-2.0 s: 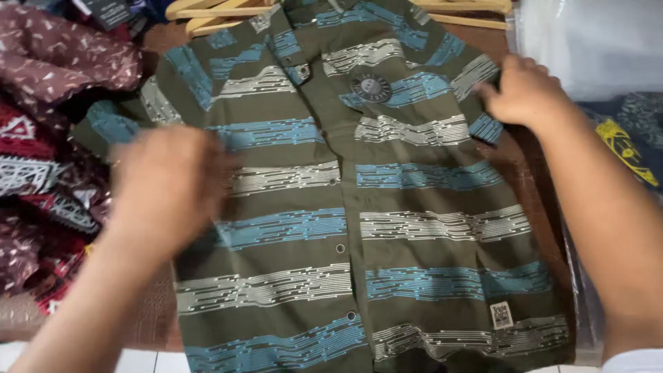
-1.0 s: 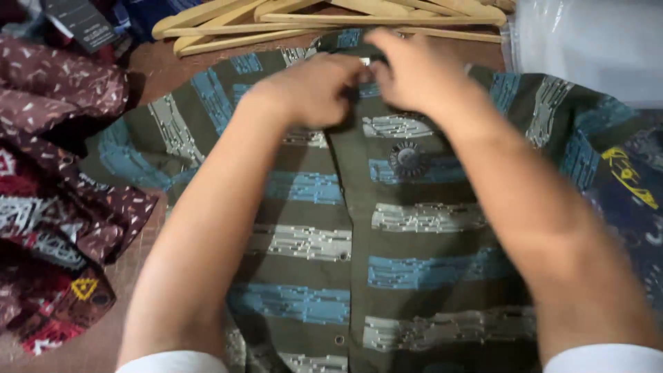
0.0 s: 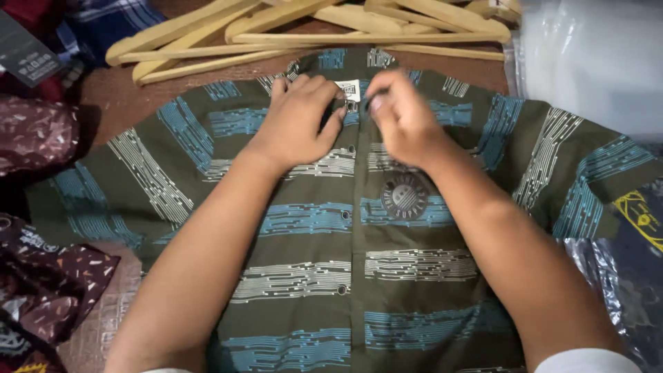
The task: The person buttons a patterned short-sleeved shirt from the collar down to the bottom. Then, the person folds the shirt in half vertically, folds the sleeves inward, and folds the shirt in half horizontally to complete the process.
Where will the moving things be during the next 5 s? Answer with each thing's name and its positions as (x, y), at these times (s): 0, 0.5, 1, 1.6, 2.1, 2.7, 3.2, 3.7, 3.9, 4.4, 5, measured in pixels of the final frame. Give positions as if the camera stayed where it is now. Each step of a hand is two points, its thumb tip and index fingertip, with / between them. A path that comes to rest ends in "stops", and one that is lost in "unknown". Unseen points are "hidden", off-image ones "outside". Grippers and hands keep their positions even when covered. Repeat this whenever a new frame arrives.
left hand: (338, 116)/(336, 101) (343, 116)/(343, 102) (341, 113)/(345, 102) (339, 116)/(344, 104) (341, 113)/(348, 110) (349, 118)/(348, 100) (345, 117)/(345, 109) (347, 122)/(347, 107) (347, 123)/(345, 105) (345, 124)/(344, 109) (343, 132)/(345, 120)
right hand: (378, 106)/(370, 94) (359, 123)/(358, 121) (361, 119)/(359, 122) (361, 118)/(359, 113) (358, 115)/(358, 107) (364, 116)/(355, 100) (367, 112)/(357, 102) stops

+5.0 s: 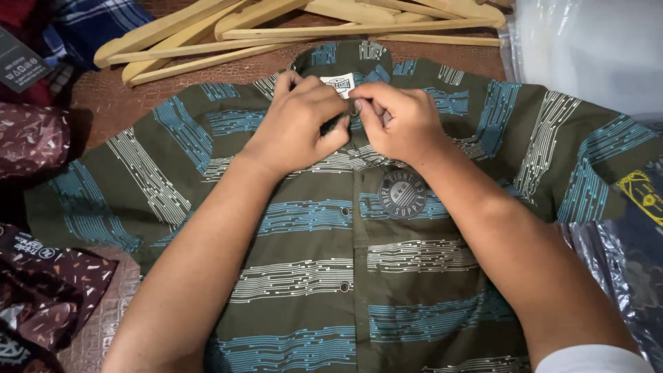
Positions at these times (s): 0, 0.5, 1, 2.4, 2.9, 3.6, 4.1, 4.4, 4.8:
left hand: (343, 125)/(345, 113) (343, 106)/(342, 104) (339, 102)/(339, 103) (334, 113)/(335, 102) (347, 164)/(353, 136) (346, 160)/(347, 146) (343, 158)/(339, 148) (345, 155)/(343, 146) (344, 151)/(342, 144)
right hand: (363, 104)/(356, 96) (353, 112)/(358, 106) (351, 113)/(352, 99) (381, 106)/(370, 81) (356, 163)/(380, 153) (371, 145)/(363, 145) (367, 148)/(359, 143) (368, 137)/(359, 144) (364, 151)/(359, 144)

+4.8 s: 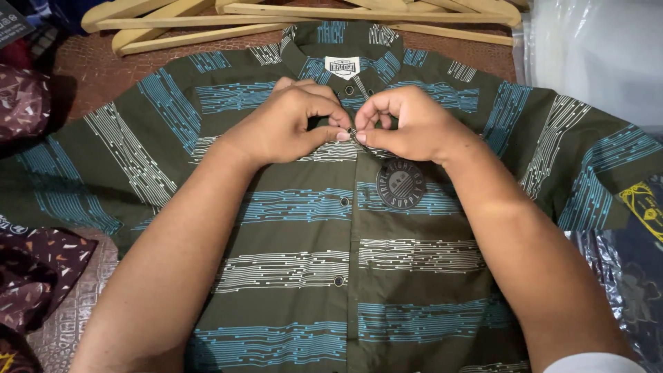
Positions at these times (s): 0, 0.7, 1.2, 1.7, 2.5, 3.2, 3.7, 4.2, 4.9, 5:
left hand: (344, 140)/(342, 133) (348, 140)/(355, 132) (342, 141)/(338, 137) (351, 135)/(346, 133) (338, 145)/(332, 139) (344, 145)/(341, 144) stops
right hand: (364, 142)/(359, 134) (360, 148)/(357, 138) (362, 148)/(361, 133) (364, 137)/(359, 133) (361, 126)/(356, 131) (361, 134)/(358, 133) (361, 147)/(359, 133) stops

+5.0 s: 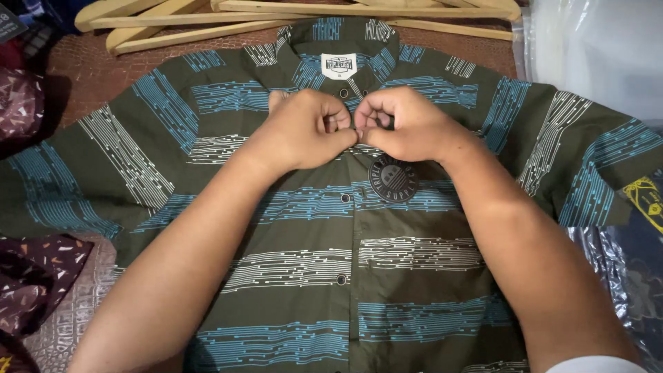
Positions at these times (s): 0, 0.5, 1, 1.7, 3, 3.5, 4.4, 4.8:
olive striped short-sleeved shirt: (352, 247) (354, 252) (354, 250) (356, 248) (358, 243) (347, 259) (355, 254) (354, 254)
left hand: (349, 139)/(342, 140) (346, 147)/(344, 144) (349, 131)/(346, 130) (346, 136)/(335, 130) (344, 117)/(342, 76) (333, 155)/(329, 126) (346, 201)/(342, 192) (347, 202)/(344, 196)
right hand: (362, 138)/(363, 137) (365, 141)/(363, 141) (363, 139)/(361, 137) (368, 129)/(361, 135) (367, 104)/(364, 79) (354, 164)/(395, 181) (373, 192)/(376, 208) (371, 196)/(372, 209)

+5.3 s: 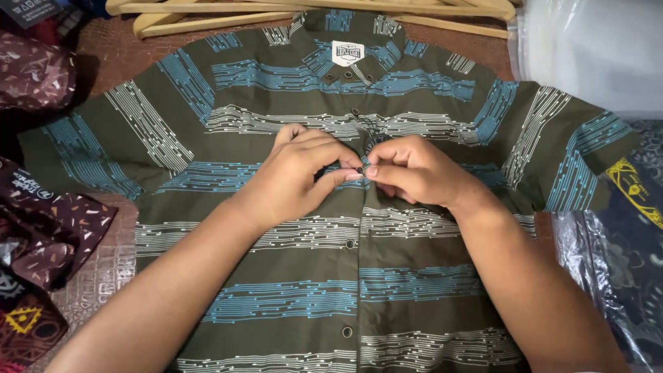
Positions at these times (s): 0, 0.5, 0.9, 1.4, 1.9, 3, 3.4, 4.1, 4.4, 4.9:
left hand: (354, 175)/(354, 169) (352, 176)/(350, 170) (352, 175)/(353, 170) (353, 176)/(350, 172) (352, 175)/(354, 177) (345, 177)/(348, 179) (349, 176)/(345, 175) (343, 173)/(350, 173) (344, 173)/(349, 167) (345, 183)/(343, 179)
right hand: (376, 173)/(375, 185) (378, 172)/(376, 184) (378, 174)/(375, 187) (378, 178)/(374, 185) (367, 185)/(372, 183) (368, 186)/(370, 185) (367, 188)/(367, 185) (365, 184)/(362, 177) stops

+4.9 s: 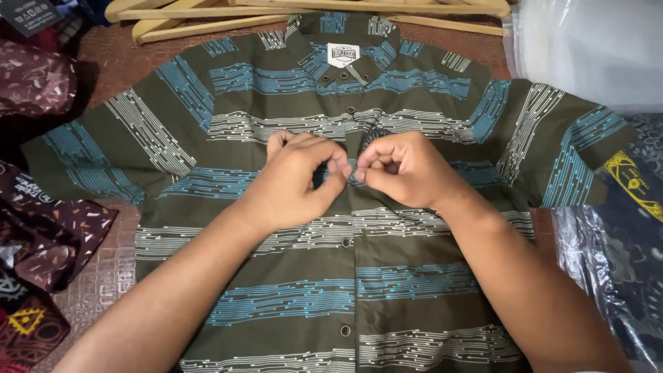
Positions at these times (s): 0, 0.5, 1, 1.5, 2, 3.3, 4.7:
left hand: (344, 178)/(341, 175) (341, 168)/(339, 170) (340, 169)/(336, 172) (340, 167)/(342, 168) (348, 180)/(338, 171) (344, 181)/(339, 176) (346, 173)/(347, 132)
right hand: (365, 177)/(358, 175) (361, 172)/(358, 168) (361, 167)/(359, 171) (366, 164)/(362, 169) (363, 163)/(359, 167) (362, 175)/(360, 179) (368, 176)/(364, 168)

